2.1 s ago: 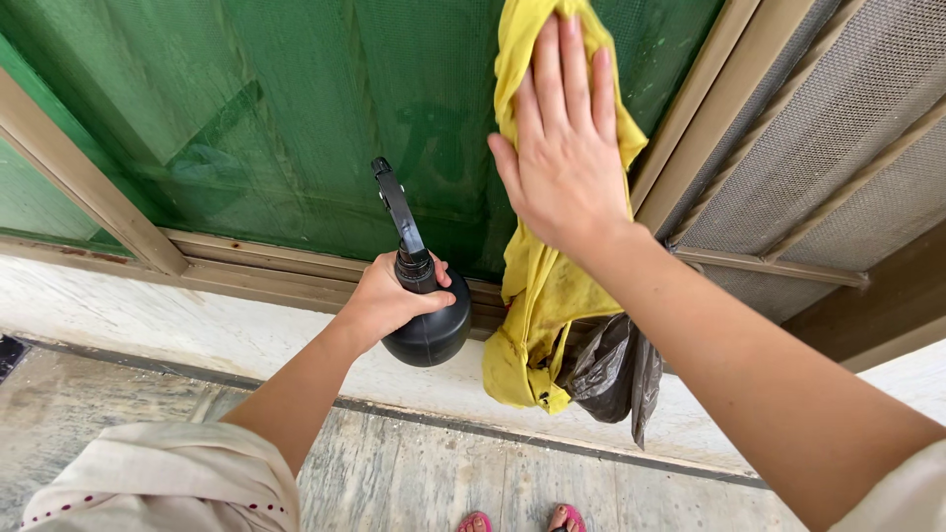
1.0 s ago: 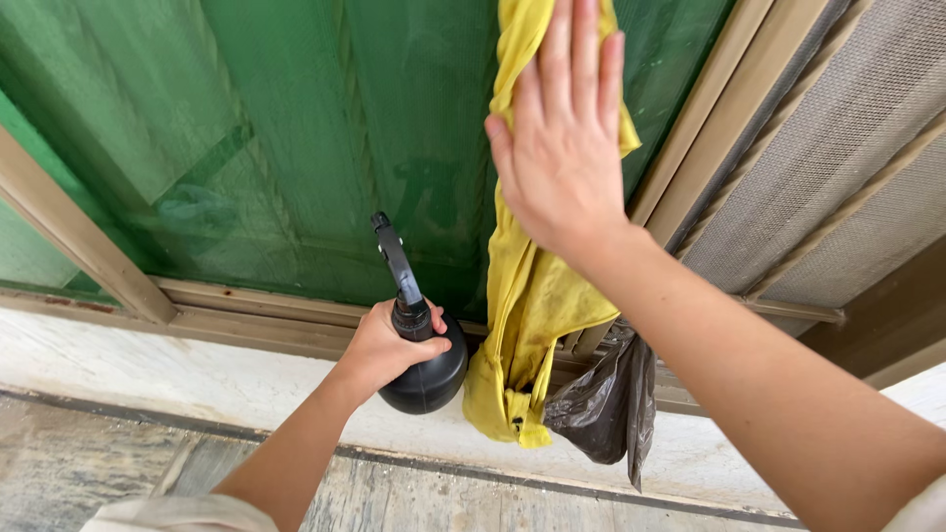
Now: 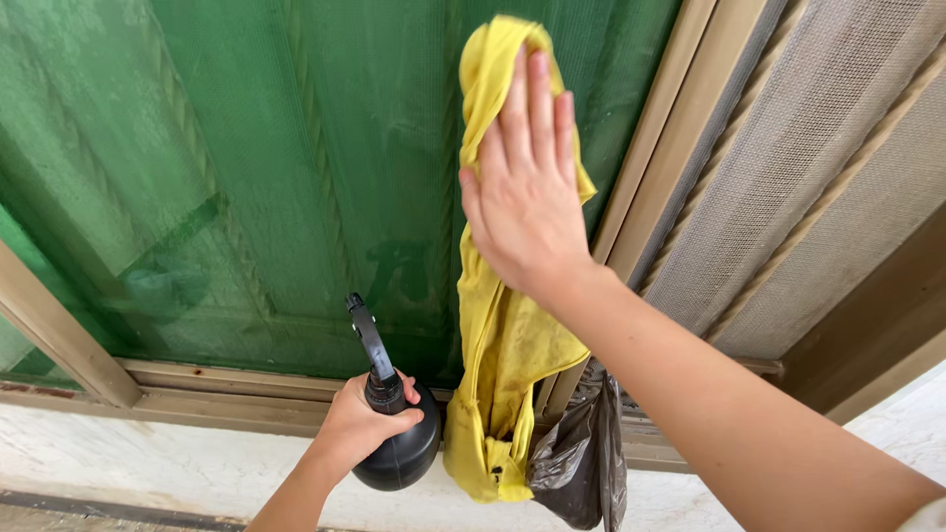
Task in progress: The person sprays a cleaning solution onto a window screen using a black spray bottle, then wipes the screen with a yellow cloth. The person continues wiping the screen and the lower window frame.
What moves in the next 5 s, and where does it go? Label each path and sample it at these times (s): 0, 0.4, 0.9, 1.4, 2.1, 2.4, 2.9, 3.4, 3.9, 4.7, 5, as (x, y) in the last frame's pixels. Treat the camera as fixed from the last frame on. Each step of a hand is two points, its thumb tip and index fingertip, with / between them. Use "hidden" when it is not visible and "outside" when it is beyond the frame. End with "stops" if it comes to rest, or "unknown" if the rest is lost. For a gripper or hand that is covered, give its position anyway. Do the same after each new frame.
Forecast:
black spray bottle: (392, 417) (397, 417) (398, 405) (438, 323) (366, 260) (354, 237) (332, 227) (320, 227) (329, 227) (307, 265) (294, 276)
yellow cloth: (510, 296) (496, 368) (536, 334) (541, 315) (518, 309) (508, 255) (484, 293) (477, 309) (487, 266) (432, 343) (458, 342)
left hand: (419, 417)/(406, 401) (426, 420)/(412, 403) (436, 403)/(416, 390) (493, 300)/(458, 306) (427, 212)/(399, 230) (420, 197)/(392, 217) (399, 181)/(377, 204) (380, 195)/(360, 210) (391, 195)/(368, 218) (362, 237)/(345, 253) (349, 247)/(333, 265)
right hand: (465, 170)/(502, 96) (472, 296)/(468, 239) (527, 232)/(543, 171) (513, 214)/(528, 152) (513, 233)/(515, 150) (465, 139)/(489, 42) (415, 193)/(434, 119) (450, 225)/(454, 168) (477, 136)/(504, 34) (412, 283)/(403, 221) (482, 268)/(487, 209)

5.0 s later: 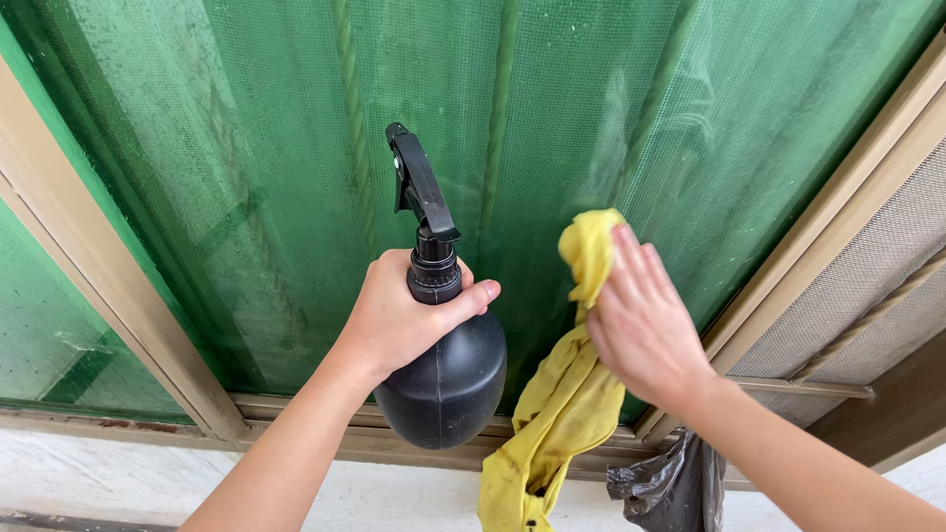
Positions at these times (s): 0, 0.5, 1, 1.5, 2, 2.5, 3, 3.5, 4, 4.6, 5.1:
black spray bottle: (436, 318) (405, 316) (375, 318) (367, 324) (383, 333) (381, 335) (325, 335) (320, 342) (321, 342) (312, 359) (287, 376)
yellow cloth: (569, 381) (553, 341) (490, 381) (521, 357) (495, 337) (497, 349) (505, 328) (452, 357) (462, 361) (442, 306) (409, 334)
left hand: (491, 291)/(470, 307) (460, 288)/(435, 303) (427, 288)/(406, 302) (421, 291)/(399, 307) (435, 296)/(405, 314) (429, 296)/(403, 312) (382, 291)/(352, 311) (380, 304)/(341, 323) (379, 309)/(341, 326) (372, 324)/(332, 340) (347, 352)/(308, 365)
right hand: (590, 309)/(596, 252) (521, 230)/(553, 148) (448, 309)/(428, 242) (510, 273)/(516, 208) (447, 264)/(449, 190) (446, 278)/(408, 213) (468, 232)/(477, 155) (375, 277)/(334, 190) (462, 285)/(446, 223) (391, 187)/(406, 102) (346, 234)/(323, 136)

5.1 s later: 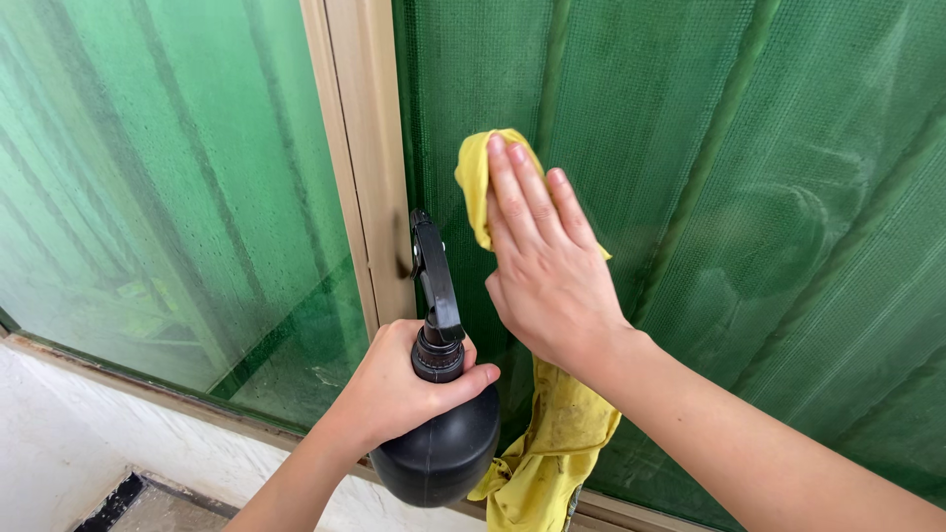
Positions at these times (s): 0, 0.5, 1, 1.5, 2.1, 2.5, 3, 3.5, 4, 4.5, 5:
black spray bottle: (436, 389) (449, 414) (453, 410) (460, 398) (459, 366) (447, 377) (446, 376) (454, 347) (452, 324) (450, 345) (426, 397)
yellow cloth: (554, 372) (543, 383) (538, 394) (549, 334) (542, 395) (534, 400) (547, 403) (572, 308) (558, 324) (548, 369) (512, 446)
left hand: (491, 377)/(454, 381) (495, 435)/(470, 414) (502, 432)/(477, 412) (522, 414)/(489, 395) (530, 363)/(486, 358) (514, 372)/(473, 368) (515, 373)/(472, 369) (530, 338)/(488, 335) (529, 310)/(489, 310) (519, 357)/(483, 345) (469, 429)/(450, 402)
right hand: (504, 265)/(500, 174) (488, 281)/(451, 216) (535, 299)/(521, 236) (509, 221)/(505, 117) (469, 274)/(447, 191) (471, 293)/(445, 227) (550, 323)/(541, 262) (524, 167)/(536, 41) (468, 170)/(452, 89) (482, 244)/(458, 169) (492, 374)/(446, 322)

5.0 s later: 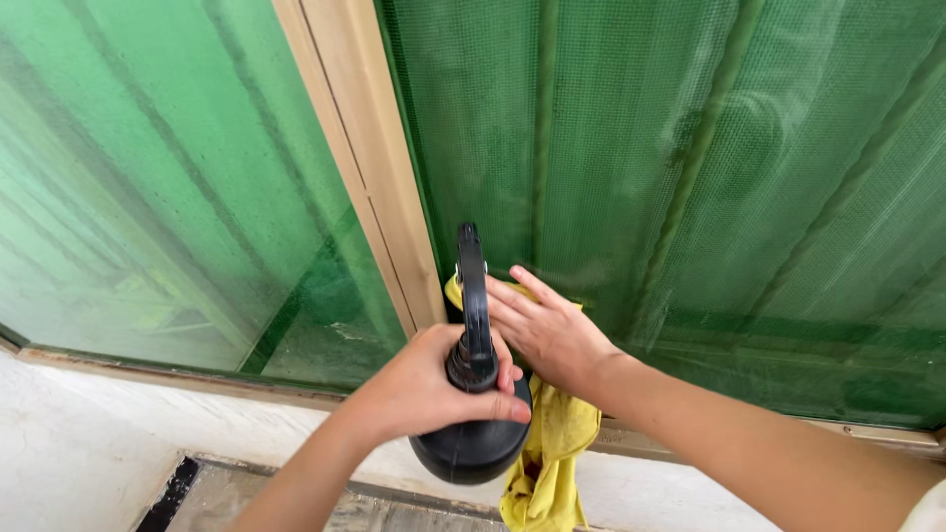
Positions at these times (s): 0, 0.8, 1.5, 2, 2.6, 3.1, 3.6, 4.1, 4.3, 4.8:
black spray bottle: (471, 387) (459, 373) (473, 370) (481, 371) (476, 362) (475, 363) (470, 355) (470, 354) (466, 432) (538, 432)
yellow cloth: (553, 411) (559, 401) (608, 369) (608, 342) (583, 337) (559, 391) (639, 366) (676, 332) (649, 325) (650, 337)
left hand: (521, 412)/(495, 389) (498, 404)/(475, 379) (509, 384)/(489, 363) (507, 379)/(488, 367) (502, 352)/(493, 350) (500, 355)/(487, 352) (495, 351)/(484, 346) (494, 351)/(484, 347) (483, 411)/(464, 394) (567, 430)/(556, 418)
right hand: (522, 344)/(470, 301) (580, 349)/(546, 311) (652, 296)/(610, 262) (638, 251)/(621, 212) (601, 249)/(581, 217) (564, 329)/(526, 295) (707, 300)/(708, 250) (683, 240)/(741, 210) (667, 252)/(706, 216) (673, 256)/(696, 210)

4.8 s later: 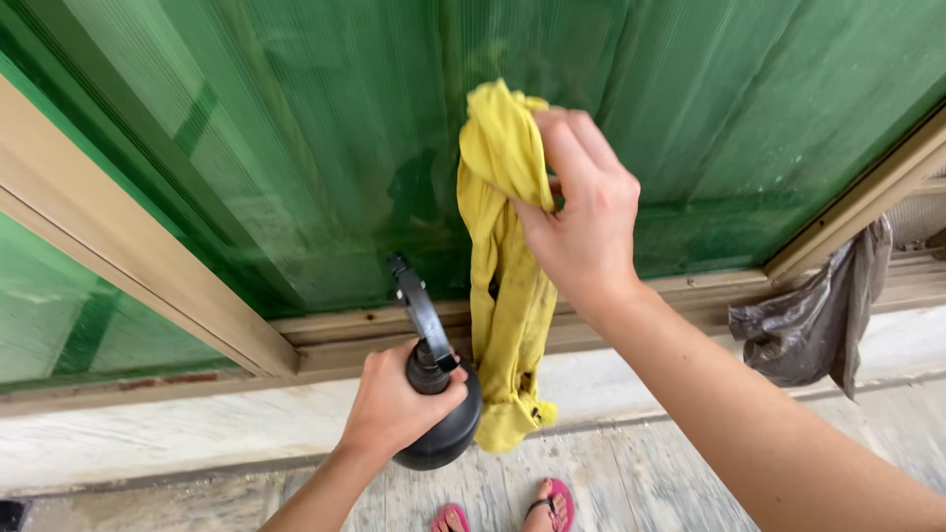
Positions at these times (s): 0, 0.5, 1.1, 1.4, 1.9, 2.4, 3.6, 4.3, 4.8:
black spray bottle: (432, 389) (411, 308) (358, 337) (359, 338) (359, 340) (350, 337) (351, 343) (351, 336) (356, 338)
yellow cloth: (507, 266) (507, 286) (503, 287) (493, 292) (453, 331) (496, 321) (454, 377) (590, 374) (537, 358)
left hand: (458, 377)/(447, 368) (442, 307)/(429, 295) (390, 313)/(370, 315) (391, 308)/(373, 321) (389, 306)/(371, 322) (377, 307)/(365, 320) stops
right hand: (514, 174)/(521, 118) (522, 207)/(512, 151) (517, 196)/(507, 144) (504, 203)/(496, 151) (451, 263)/(407, 218) (530, 242)/(513, 196) (470, 324)/(434, 300) (623, 316)/(608, 284) (530, 326)/(514, 290)

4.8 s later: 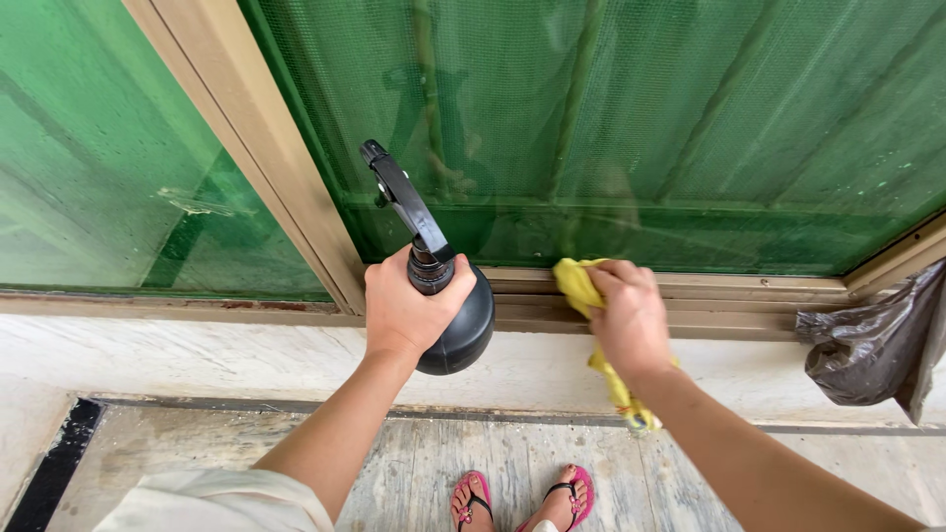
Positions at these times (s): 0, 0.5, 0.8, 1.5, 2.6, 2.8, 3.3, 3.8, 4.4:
black spray bottle: (439, 290) (441, 290) (441, 289) (438, 291) (444, 290) (444, 288) (499, 300) (622, 295) (610, 296)
yellow cloth: (603, 340) (536, 355) (574, 354) (644, 358) (606, 355) (647, 360) (802, 302) (824, 244) (738, 317)
left hand: (465, 259)/(445, 279) (467, 260)/(445, 277) (465, 259)/(445, 277) (462, 263)/(440, 284) (469, 260)/(454, 275) (469, 259)/(456, 273) (537, 285)/(515, 282) (664, 294)/(637, 288) (654, 286)/(626, 289)
right hand: (600, 307)/(589, 268) (576, 310)/(551, 272) (612, 313)/(595, 274) (667, 309)/(654, 271) (656, 319)/(637, 275) (700, 316)/(682, 273) (904, 235)/outside (934, 135)/outside (821, 244)/(833, 190)

